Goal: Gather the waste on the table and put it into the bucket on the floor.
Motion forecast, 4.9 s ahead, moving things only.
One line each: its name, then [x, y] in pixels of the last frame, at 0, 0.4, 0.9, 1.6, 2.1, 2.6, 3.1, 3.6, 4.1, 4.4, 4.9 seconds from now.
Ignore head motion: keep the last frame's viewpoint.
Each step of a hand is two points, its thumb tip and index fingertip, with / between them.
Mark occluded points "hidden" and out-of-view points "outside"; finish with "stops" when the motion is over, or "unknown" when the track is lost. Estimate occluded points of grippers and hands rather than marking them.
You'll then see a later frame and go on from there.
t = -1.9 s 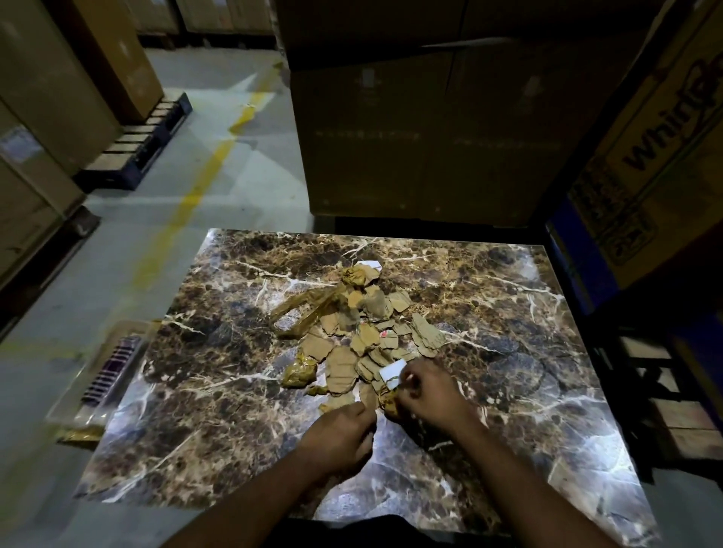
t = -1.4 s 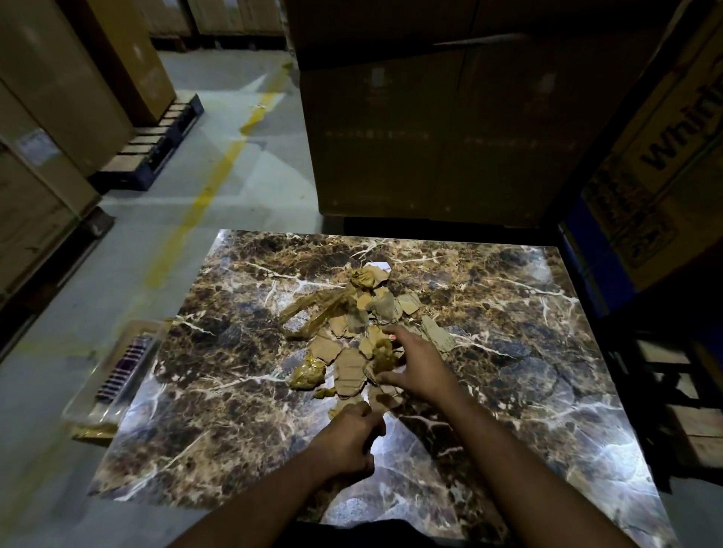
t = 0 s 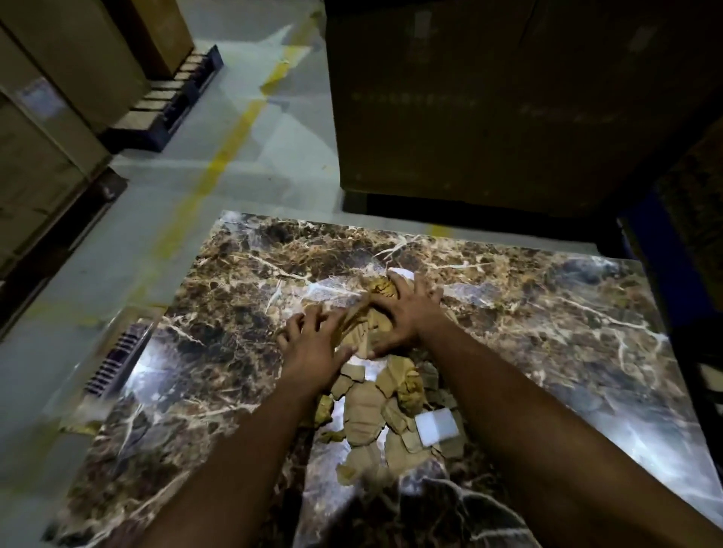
bunch of crumpled brown tape and scraps: [361, 321] [365, 319] [383, 315] [400, 366] [404, 356] [408, 346] [171, 461] outside outside outside outside
left hand: [354, 343]/[341, 309] [346, 335]/[347, 312] [355, 332]/[359, 307] [400, 368]/[407, 363] [407, 338]/[417, 350] [397, 349]/[408, 344] [119, 467]/[162, 423] outside outside outside outside
right hand: [370, 352]/[366, 295] [369, 330]/[370, 301] [411, 325]/[405, 300] [406, 377]/[401, 348] [405, 363]/[400, 340] [408, 350]/[410, 316] [180, 449]/[153, 433] outside outside outside outside

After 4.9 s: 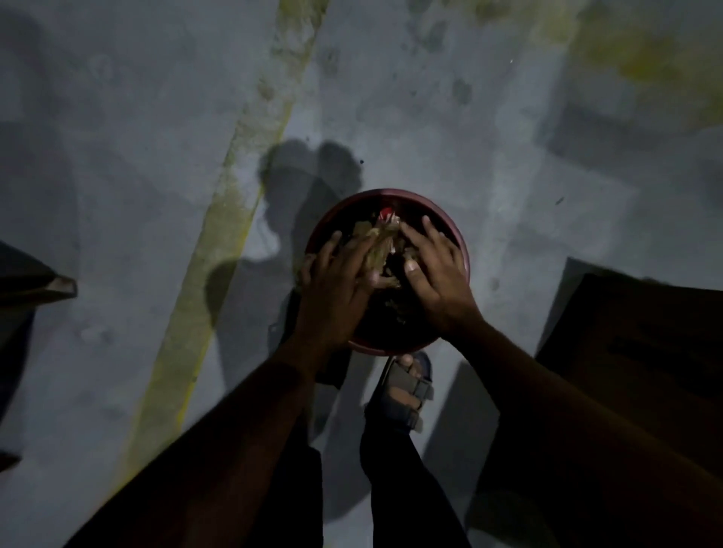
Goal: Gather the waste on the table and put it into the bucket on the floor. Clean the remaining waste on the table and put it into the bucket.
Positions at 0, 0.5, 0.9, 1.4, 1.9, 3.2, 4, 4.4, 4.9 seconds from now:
small clear plastic scrap: hidden hidden hidden hidden hidden hidden [454, 348] [439, 316] [466, 350]
left hand: [372, 269]/[371, 238] [377, 275]/[376, 239] [374, 277]/[372, 243] [376, 296]/[369, 245] [364, 515]/[365, 308] unknown
right hand: [409, 260]/[403, 225] [379, 265]/[391, 228] [377, 264]/[388, 229] [399, 290]/[406, 255] [405, 535]/[449, 382] unknown

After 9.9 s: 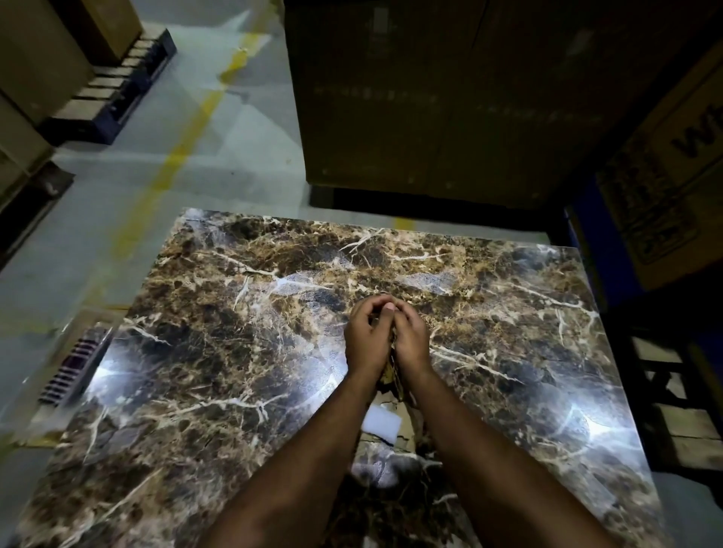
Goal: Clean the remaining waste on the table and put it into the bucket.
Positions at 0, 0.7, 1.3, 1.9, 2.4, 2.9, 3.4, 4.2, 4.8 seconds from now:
pile of torn cardboard scraps: [387, 339] [380, 330] [399, 349] [427, 390] [449, 392] [455, 374] [422, 349] [374, 368] outside
white foam square: [381, 424] [381, 424] [381, 424] [394, 434] [391, 417] [387, 399] hidden hidden hidden
left hand: [388, 306]/[393, 299] [368, 293]/[386, 293] [388, 329]/[411, 313] [430, 453]/[404, 377] [403, 423]/[391, 398] [403, 392]/[406, 370] [400, 339]/[401, 319] [368, 352]/[370, 351] outside
right hand: [391, 310]/[382, 301] [372, 297]/[373, 294] [410, 333]/[409, 328] [454, 362]/[460, 361] [480, 372]/[485, 372] [494, 354]/[505, 351] [459, 339]/[466, 342] [391, 348]/[367, 326] outside

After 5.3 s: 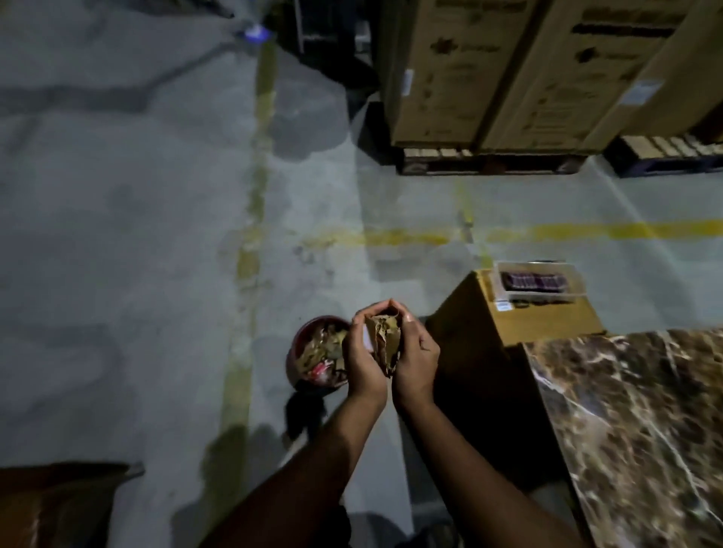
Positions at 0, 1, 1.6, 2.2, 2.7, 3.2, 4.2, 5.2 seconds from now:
pile of torn cardboard scraps: [384, 341] [323, 328] [324, 343] [326, 349] [336, 347] stops
white foam square: [367, 338] hidden [333, 337] [336, 346] stops
left hand: [372, 308]/[391, 307] [317, 325]/[313, 320] [323, 368]/[307, 359] [332, 378]/[324, 373] [325, 351]/[312, 338] [329, 332]/[318, 302] outside outside
right hand: [403, 320]/[392, 304] [327, 320]/[321, 314] [342, 356]/[336, 340] [335, 373]/[331, 353] [336, 346]/[335, 332] [333, 323]/[334, 304] outside outside

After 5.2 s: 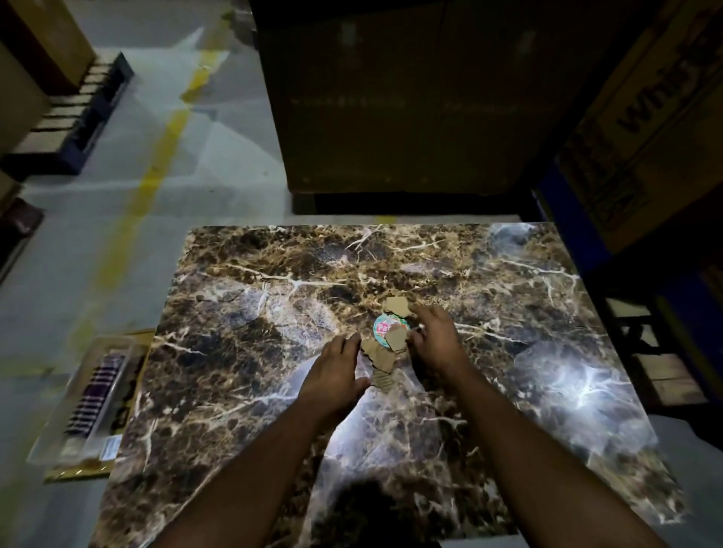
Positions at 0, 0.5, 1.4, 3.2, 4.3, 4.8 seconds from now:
small bunch of flat cardboard pieces: [386, 348] [395, 360] [394, 368] hidden outside [285, 484]
left hand: [371, 379]/[357, 333] [384, 394]/[361, 343] [378, 380]/[377, 374] [331, 399]/[349, 389] outside [281, 467]/[263, 458]
right hand: [413, 335]/[412, 310] [419, 350]/[417, 325] [403, 382]/[399, 356] [339, 415]/[325, 373] outside [393, 420]/[392, 395]

